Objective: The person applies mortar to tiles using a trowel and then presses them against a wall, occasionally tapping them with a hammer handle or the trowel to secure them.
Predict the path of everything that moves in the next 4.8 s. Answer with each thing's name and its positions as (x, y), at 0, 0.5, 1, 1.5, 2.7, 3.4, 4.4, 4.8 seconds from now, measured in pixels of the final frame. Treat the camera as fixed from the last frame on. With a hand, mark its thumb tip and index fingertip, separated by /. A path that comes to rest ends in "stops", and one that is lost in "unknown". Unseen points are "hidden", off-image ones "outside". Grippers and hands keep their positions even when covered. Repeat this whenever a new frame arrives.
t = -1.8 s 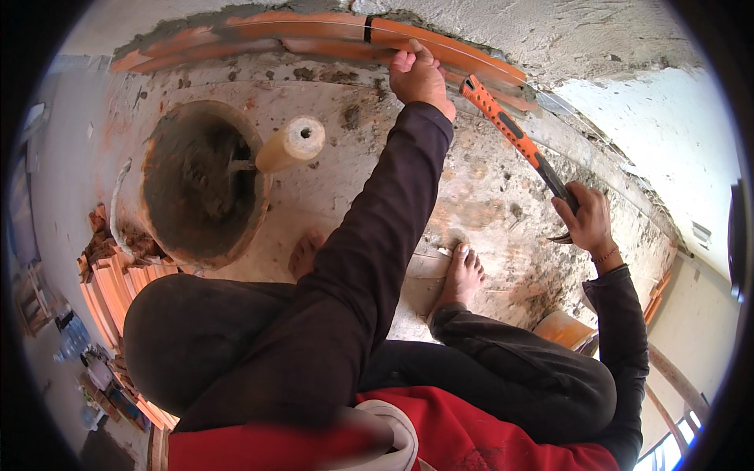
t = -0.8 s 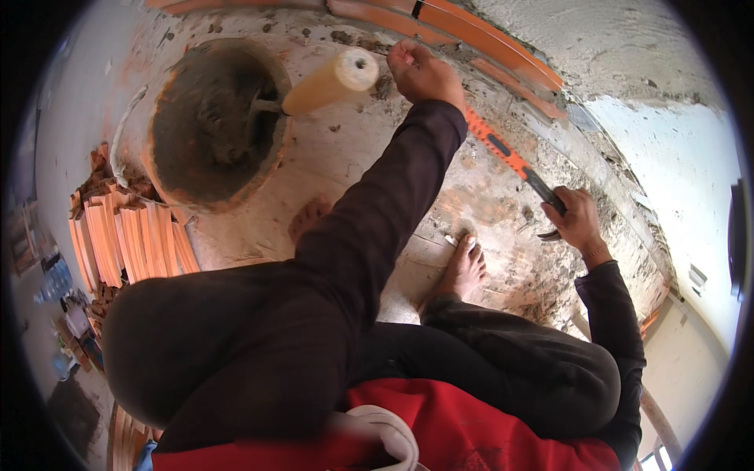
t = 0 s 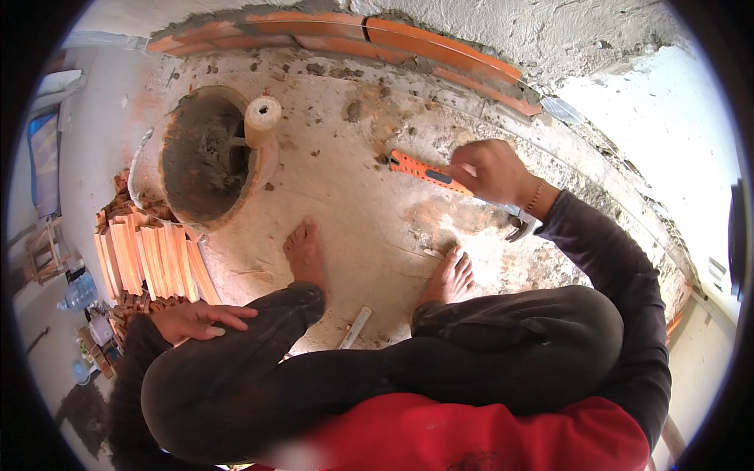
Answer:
wooden-handled trowel: (245, 142) (245, 142) (224, 136) (227, 110) (225, 165) (196, 118) (414, 166) (534, 90)
left hand: (232, 345)/(258, 340) (227, 392)/(270, 383) (154, 319)/(222, 307) (158, 289)/(228, 272) (166, 277)/(233, 265) (167, 271)/(236, 255) (317, 266)/(323, 268) (321, 256)/(317, 252)
right hand: (450, 171)/(463, 171) (271, 129)/(260, 94) (246, 121)/(237, 120) (241, 103)/(254, 82) (224, 153)/(237, 133) (200, 111)/(200, 92) (482, 186)/(498, 177) (568, 98)/(580, 111)

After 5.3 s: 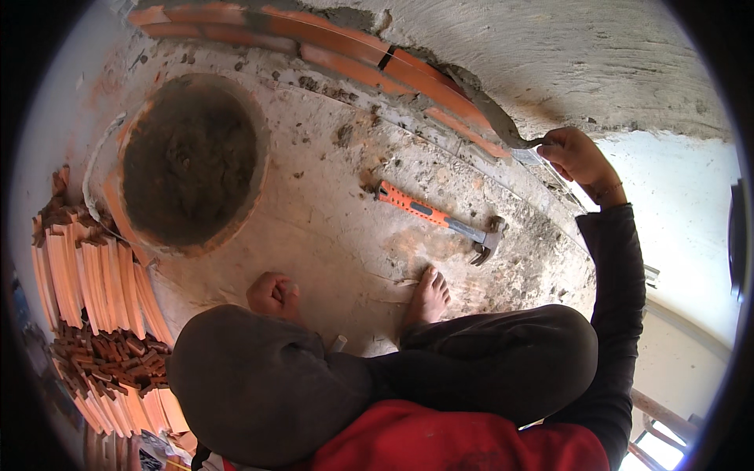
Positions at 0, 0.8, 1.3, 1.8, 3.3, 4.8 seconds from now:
wooden-handled trowel: (518, 141) (515, 134) (535, 127) (524, 132) (483, 163) (497, 114)
right hand: (542, 153)/(548, 162) (542, 144)/(550, 155) (529, 164)/(537, 147) (520, 162)/(526, 151) (502, 165)/(490, 184) (527, 128)/(526, 139)

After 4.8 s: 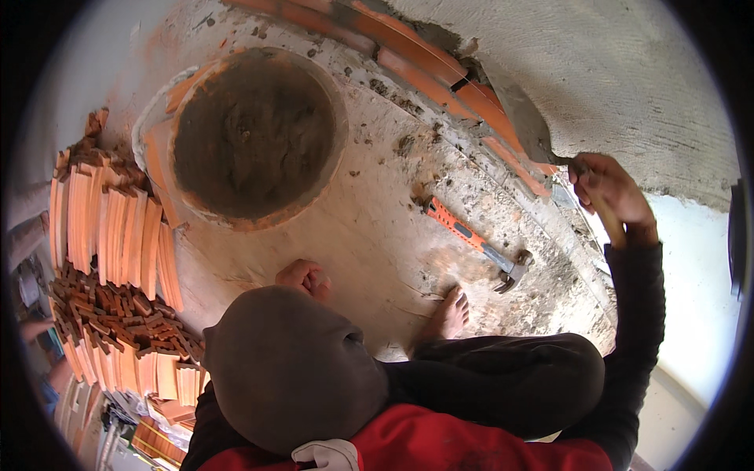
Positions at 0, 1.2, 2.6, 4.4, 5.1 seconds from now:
wooden-handled trowel: (554, 158) (539, 122) (555, 132) (306, 120) (350, 143)
left hand: (324, 281)/(316, 270) (327, 283)/(321, 270) (326, 284)/(320, 269) (340, 271)/(333, 265) (343, 279)/(334, 267)
right hand: (577, 176)/(574, 185) (537, 162)/(542, 143) (545, 170)/(552, 156) (343, 116)/(344, 123) (391, 138)/(395, 120)

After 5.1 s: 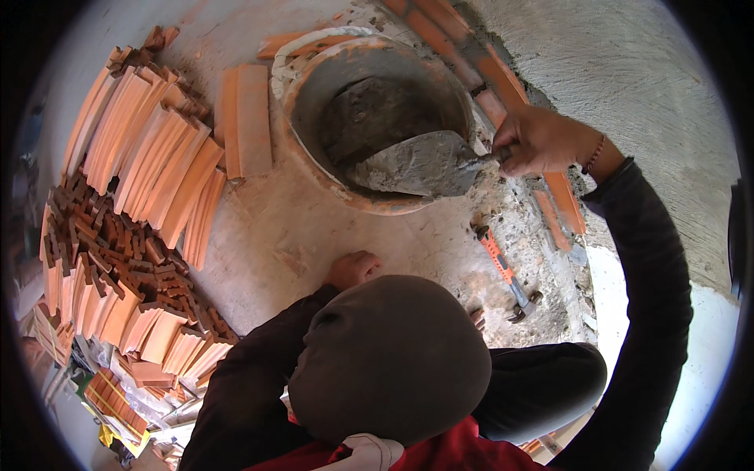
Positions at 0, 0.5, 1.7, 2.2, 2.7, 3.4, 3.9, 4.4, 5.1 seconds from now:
wooden-handled trowel: (465, 165) (559, 246) (568, 189) (577, 210) (600, 204) (591, 193) (591, 197) (592, 192) (583, 182)
right hand: (504, 174)/(506, 161) (584, 264)/(584, 260) (575, 208)/(578, 213) (586, 217)/(585, 228) (591, 234)/(593, 231) (580, 221)/(584, 218) (578, 225)/(583, 220) (579, 220)/(584, 217) (573, 207)/(578, 204)

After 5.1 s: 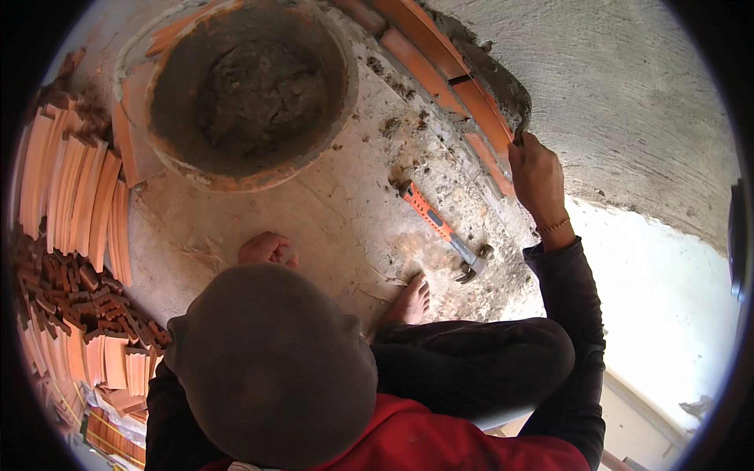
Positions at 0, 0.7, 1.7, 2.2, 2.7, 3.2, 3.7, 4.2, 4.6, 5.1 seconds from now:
wooden-handled trowel: (522, 118) (480, 123) (493, 173) (469, 213) (469, 172) (466, 158) (455, 164) (475, 210) (455, 163) (460, 152)
right hand: (512, 148)/(519, 143) (499, 127)/(487, 139) (508, 187)/(496, 197) (493, 240)/(495, 230) (487, 187)/(485, 192) (478, 172)/(475, 176) (461, 181)/(466, 182) (492, 215)/(487, 216) (470, 178)/(470, 181) (472, 170)/(472, 167)

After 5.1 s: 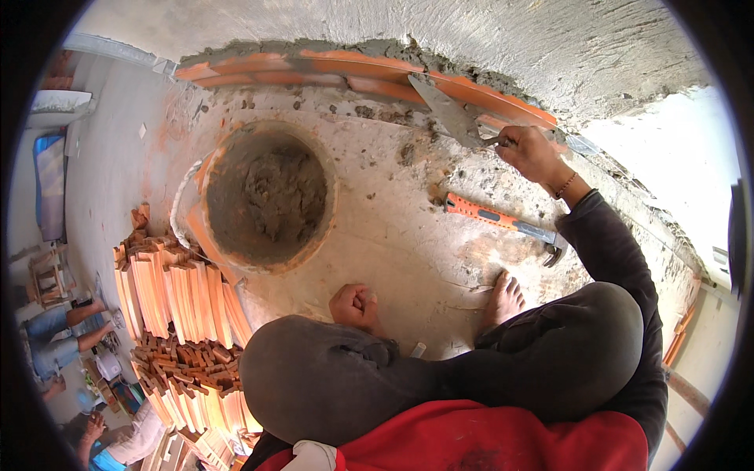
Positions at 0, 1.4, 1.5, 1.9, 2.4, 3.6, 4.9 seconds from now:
wooden-handled trowel: (481, 139) (482, 150) (485, 142) (500, 139) (499, 131) (502, 132) (567, 165)
right hand: (500, 150)/(502, 146) (496, 177)/(502, 180) (494, 175)/(499, 171) (497, 173)/(503, 165) (497, 167)/(503, 161) (514, 138)/(520, 162) (582, 174)/(583, 198)

